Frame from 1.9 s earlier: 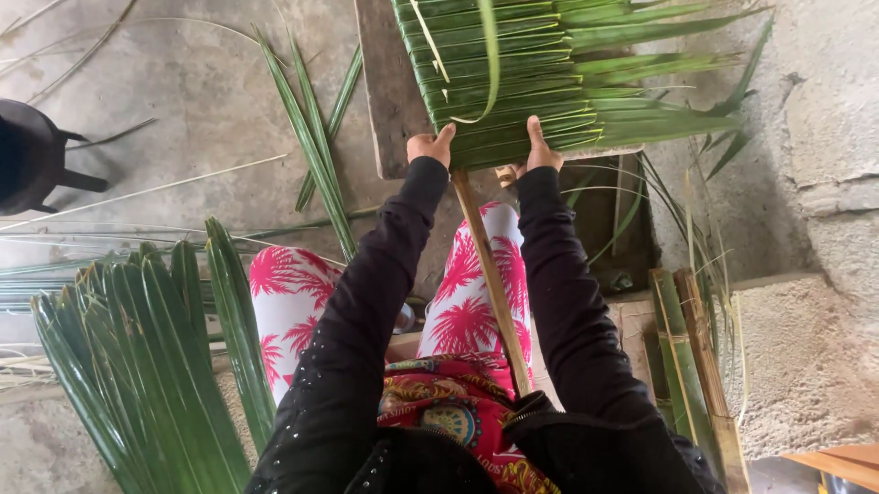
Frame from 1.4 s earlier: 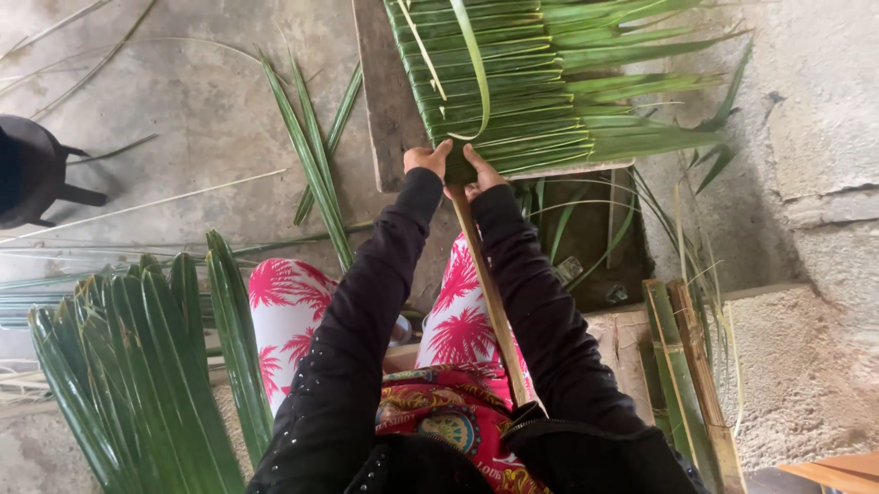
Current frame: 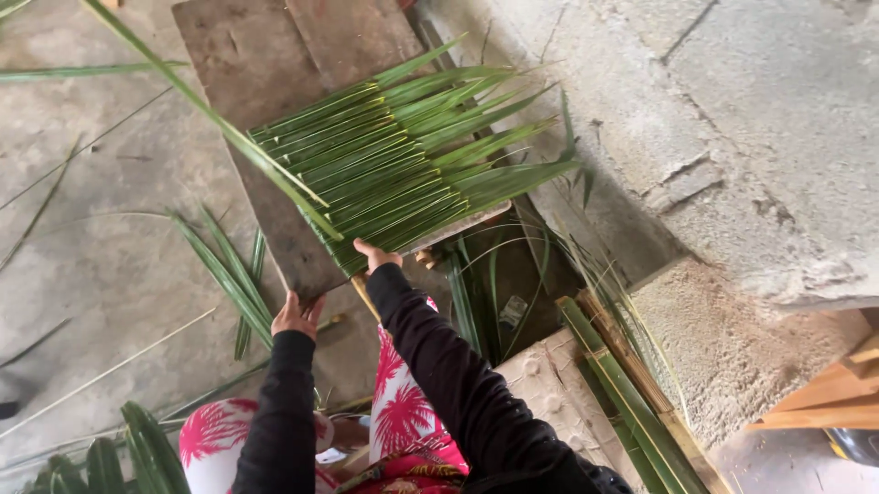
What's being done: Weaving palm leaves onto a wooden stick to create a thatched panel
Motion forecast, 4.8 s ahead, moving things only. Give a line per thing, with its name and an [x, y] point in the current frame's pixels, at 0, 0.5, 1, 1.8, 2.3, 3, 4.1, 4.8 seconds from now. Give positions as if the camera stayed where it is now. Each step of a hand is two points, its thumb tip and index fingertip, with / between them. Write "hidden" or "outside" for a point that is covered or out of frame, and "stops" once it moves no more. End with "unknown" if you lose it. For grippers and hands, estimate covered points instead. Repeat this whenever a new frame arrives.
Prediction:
left hand: [290, 285]/[298, 288] [288, 295]/[297, 293] [284, 295]/[294, 294] [280, 302]/[289, 302] [279, 303]/[289, 302] [278, 305]/[289, 305] [281, 236]/[276, 234] [322, 201]/[323, 195]

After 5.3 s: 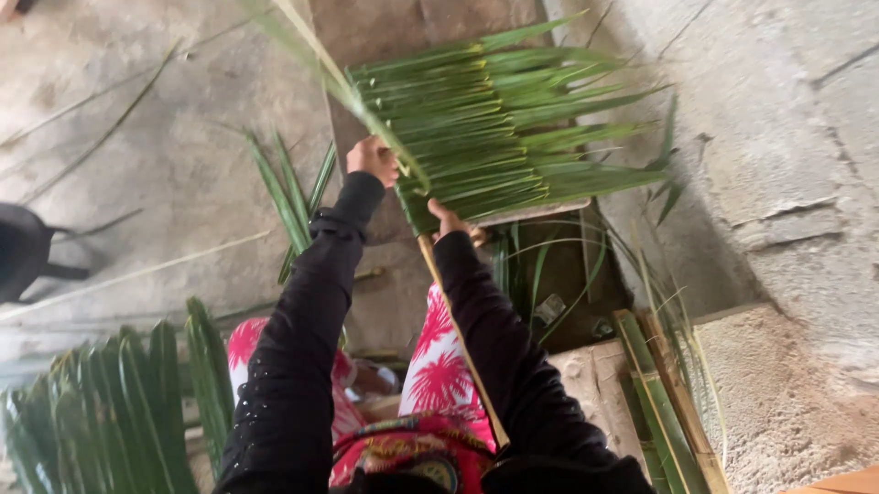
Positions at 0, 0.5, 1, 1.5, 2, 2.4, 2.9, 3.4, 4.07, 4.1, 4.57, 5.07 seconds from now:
long thin pale stitching strip: [327, 71] [427, 102] [508, 93] [567, 344] [403, 65] [659, 134] [551, 197] [569, 212] [566, 202] [564, 203] [564, 185] [551, 61]
left hand: [389, 152]/[390, 153] [415, 174]/[412, 176] [424, 173]/[416, 174] [423, 184]/[420, 186] [392, 174]/[388, 173] [417, 200]/[420, 200] [392, 204]/[396, 202] [432, 218]/[435, 208] [441, 220]/[438, 219] [440, 219]/[438, 219] [436, 215]/[437, 219] [444, 209]/[440, 210]
right hand: [428, 194]/[447, 216] [443, 226]/[437, 194] [431, 182]/[454, 203] [435, 192]/[442, 207] [429, 175]/[444, 187] [425, 178]/[443, 193] [434, 173]/[453, 190] [441, 175]/[458, 193] [434, 180]/[458, 192] [433, 181]/[458, 193] [436, 181]/[454, 190] [443, 200]/[457, 212]

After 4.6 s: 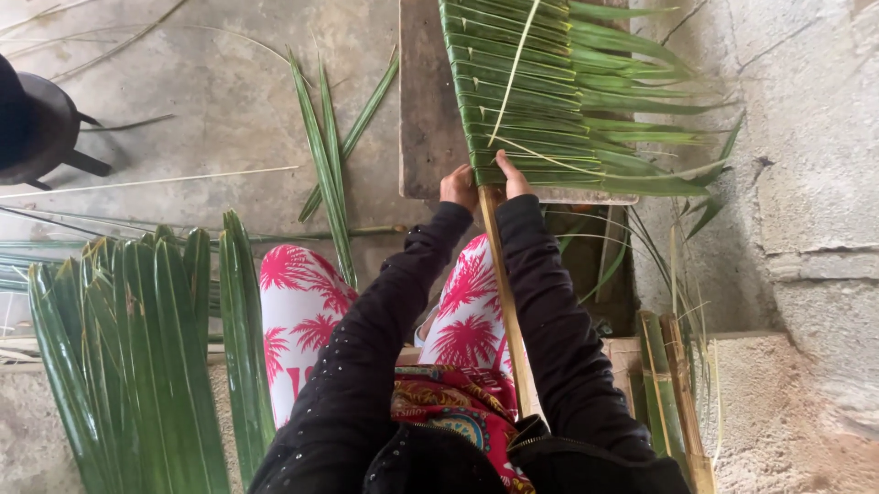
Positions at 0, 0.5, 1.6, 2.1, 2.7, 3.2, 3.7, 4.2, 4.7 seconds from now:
long thin pale stitching strip: [611, 176] [633, 45] hidden [513, 74] [510, 79] [512, 71] [508, 66] [484, 88] [501, 7]
right hand: [491, 141]/[500, 158] [485, 165]/[493, 182] [483, 165]/[500, 187] [487, 174]/[497, 196] [482, 174]/[493, 196] [481, 177]/[490, 198] [481, 176]/[490, 196] [488, 177]/[490, 194] [494, 170]/[488, 188]

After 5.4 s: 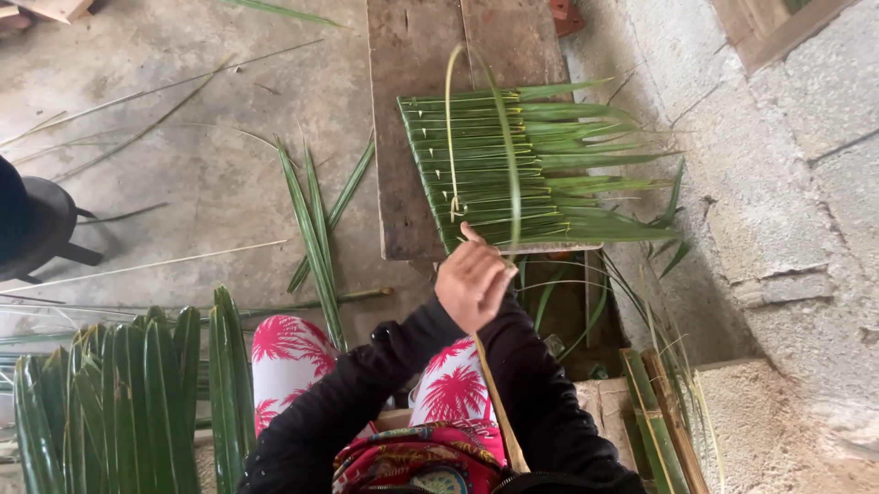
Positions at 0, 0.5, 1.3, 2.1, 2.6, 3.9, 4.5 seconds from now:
long thin pale stitching strip: [488, 75] [492, 80] [468, 110] [539, 194] [625, 95] stops
left hand: [511, 267]/[507, 271] [479, 239]/[488, 234] [496, 278]/[508, 274] [509, 310]/[507, 335] [464, 328]/[455, 271] [301, 323]/[298, 310] [120, 459]/[113, 479]
right hand: [460, 226]/[472, 251] [461, 222]/[481, 249] [463, 226]/[487, 252] [455, 221]/[479, 246] [479, 229]/[458, 251] [494, 253]/[467, 259] [484, 257]/[461, 258]

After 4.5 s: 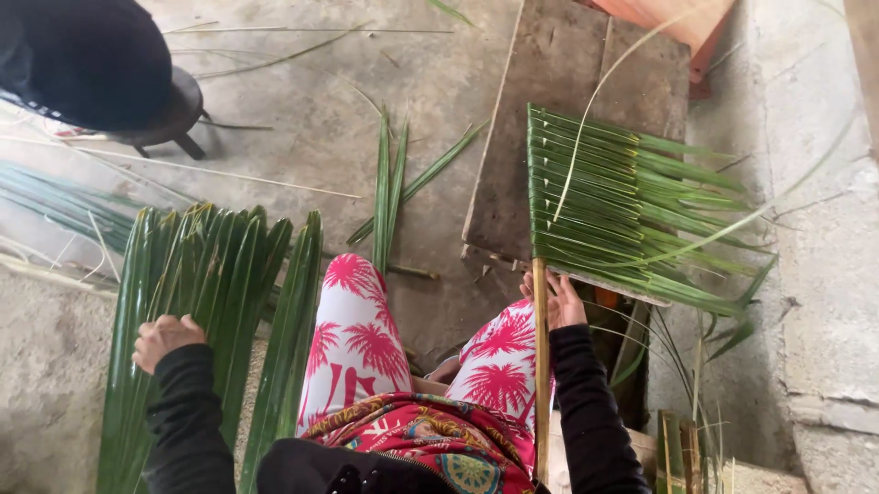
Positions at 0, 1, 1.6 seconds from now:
long green palm leaf: hidden [164, 402] [187, 374]
left hand: [181, 317]/[169, 332] [185, 309]/[189, 309] [169, 287]/[160, 287]

